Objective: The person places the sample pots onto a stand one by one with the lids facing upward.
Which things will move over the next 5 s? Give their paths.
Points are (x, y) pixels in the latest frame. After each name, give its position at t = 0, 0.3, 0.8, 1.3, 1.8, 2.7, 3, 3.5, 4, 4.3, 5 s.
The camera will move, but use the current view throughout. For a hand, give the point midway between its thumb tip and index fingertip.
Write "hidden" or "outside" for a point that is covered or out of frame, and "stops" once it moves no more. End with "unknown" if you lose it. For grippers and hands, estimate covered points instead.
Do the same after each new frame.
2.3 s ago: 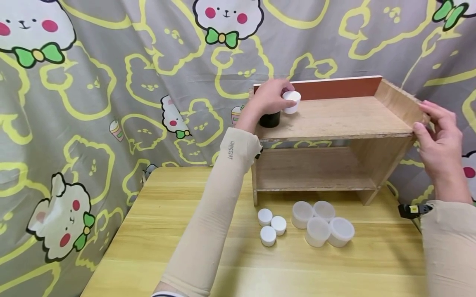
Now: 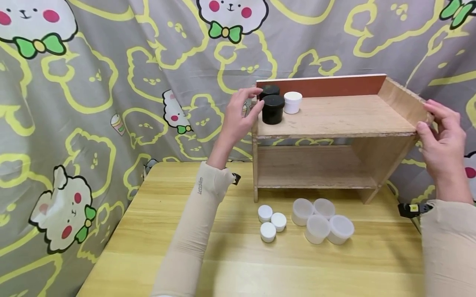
small white sample pot: (265, 213) (265, 213) (265, 213) (265, 213) (265, 213) (265, 213) (265, 212) (266, 210) (267, 207) (268, 205) (275, 193)
left hand: (263, 95) (259, 109) (259, 110) stops
right hand: (426, 113) (426, 113) (427, 110) (369, 134) (286, 184) (262, 208) (262, 210) (262, 211) (263, 207) (264, 204) (270, 191)

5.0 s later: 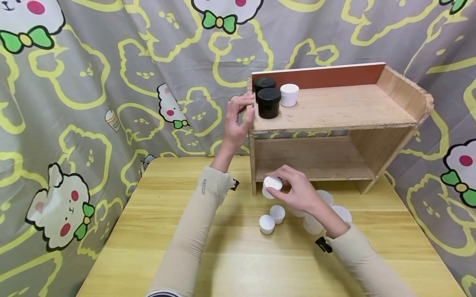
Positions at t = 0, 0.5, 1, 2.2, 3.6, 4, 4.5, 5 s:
small white sample pot: (271, 187) (279, 171) (291, 145) (299, 104) (293, 106) stops
right hand: (267, 185) (277, 168) (292, 139) (299, 97) (293, 99) (293, 98) (293, 97) (296, 95)

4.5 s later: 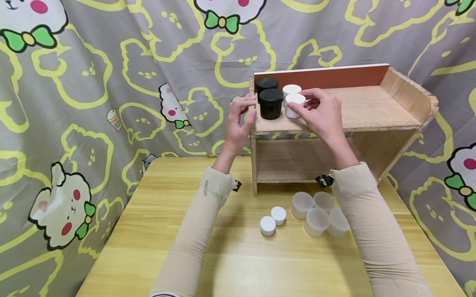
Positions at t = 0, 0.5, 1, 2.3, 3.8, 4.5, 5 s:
small white sample pot: (278, 215) (278, 215) (278, 215) (278, 215) (277, 215) (277, 209) (278, 201)
right hand: (296, 98) (299, 96) (304, 108) (273, 204) (275, 212) (276, 207) (276, 199)

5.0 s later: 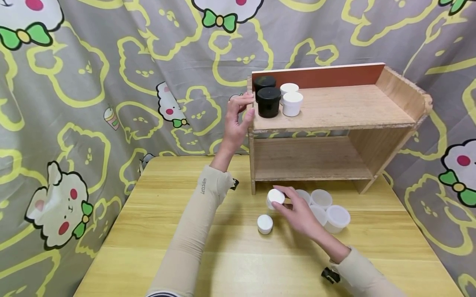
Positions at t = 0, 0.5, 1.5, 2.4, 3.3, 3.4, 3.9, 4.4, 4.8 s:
small white sample pot: (276, 199) (280, 186) (305, 148) (320, 95) (313, 84) (313, 86) (311, 91) (309, 92) (308, 93)
right hand: (274, 197) (279, 182) (305, 143) (321, 85) (314, 74) (313, 76) (311, 80) stops

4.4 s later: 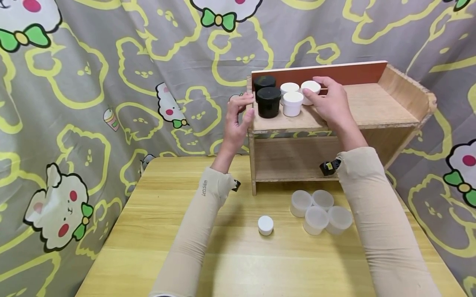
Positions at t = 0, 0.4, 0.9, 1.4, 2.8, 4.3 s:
right hand: (311, 81) (312, 80) (311, 81) (311, 80) (325, 78) (268, 211)

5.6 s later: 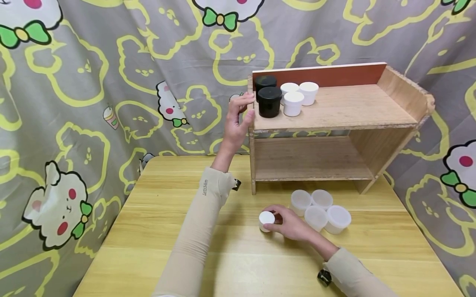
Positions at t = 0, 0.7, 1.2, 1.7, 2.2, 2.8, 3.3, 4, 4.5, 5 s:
small white sample pot: (266, 220) (269, 210) (275, 195) (281, 181) (288, 165) (306, 140) (321, 114) (323, 93) (318, 95) (316, 99)
right hand: (264, 222) (267, 210) (272, 195) (278, 180) (287, 162) (307, 136) (322, 109) (327, 88) (321, 88) (318, 93)

